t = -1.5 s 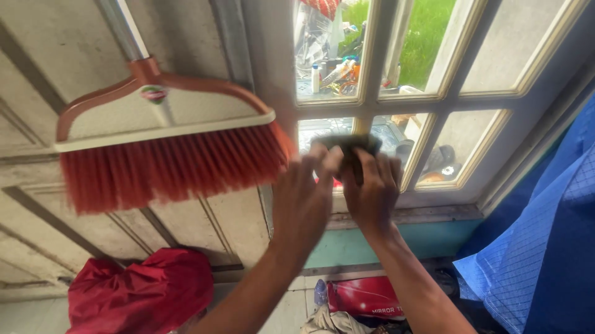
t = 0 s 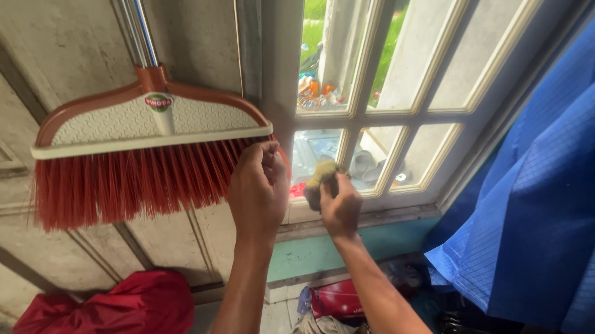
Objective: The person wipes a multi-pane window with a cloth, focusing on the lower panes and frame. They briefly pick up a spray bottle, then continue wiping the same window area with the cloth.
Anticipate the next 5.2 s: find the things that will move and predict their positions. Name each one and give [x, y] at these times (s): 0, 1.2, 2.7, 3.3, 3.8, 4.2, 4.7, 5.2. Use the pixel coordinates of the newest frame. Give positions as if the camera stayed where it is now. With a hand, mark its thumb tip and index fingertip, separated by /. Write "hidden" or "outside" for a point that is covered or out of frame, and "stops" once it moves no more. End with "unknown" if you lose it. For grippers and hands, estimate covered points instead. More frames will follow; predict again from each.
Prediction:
yellow and dark green cloth: [322, 181] [312, 195] [329, 151] [331, 148] [319, 145] [334, 149] [331, 151] [312, 178]
right hand: [324, 181]/[331, 175] [305, 209]/[300, 204] [319, 176]/[324, 144] [324, 171]/[326, 141] [318, 173]/[307, 159] [327, 177]/[328, 149] [321, 177]/[327, 147] [304, 195]/[302, 197]

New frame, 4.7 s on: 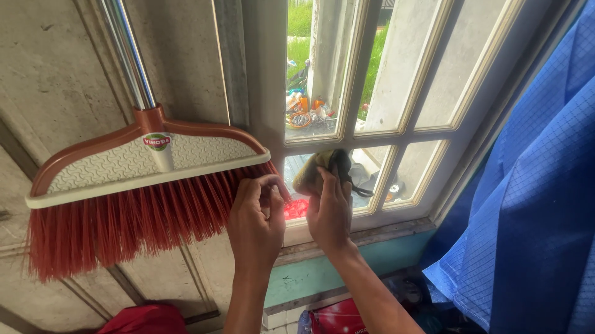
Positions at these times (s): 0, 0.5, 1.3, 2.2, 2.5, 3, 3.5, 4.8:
yellow and dark green cloth: [323, 172] [305, 199] [314, 184] [311, 170] [303, 213] [309, 204] [310, 191] [338, 217]
left hand: [276, 189]/[280, 179] [276, 187]/[279, 178] [277, 189]/[277, 179] [280, 195]/[283, 187] [281, 196]/[283, 187] [283, 198]/[285, 190] [284, 201]/[287, 191] [336, 239]/[317, 233]
right hand: [314, 198]/[318, 169] [298, 216]/[296, 218] [310, 190]/[322, 175] [312, 171]/[319, 158] [301, 217]/[297, 214] [300, 208]/[297, 204] [291, 207]/[288, 195] [334, 228]/[331, 207]

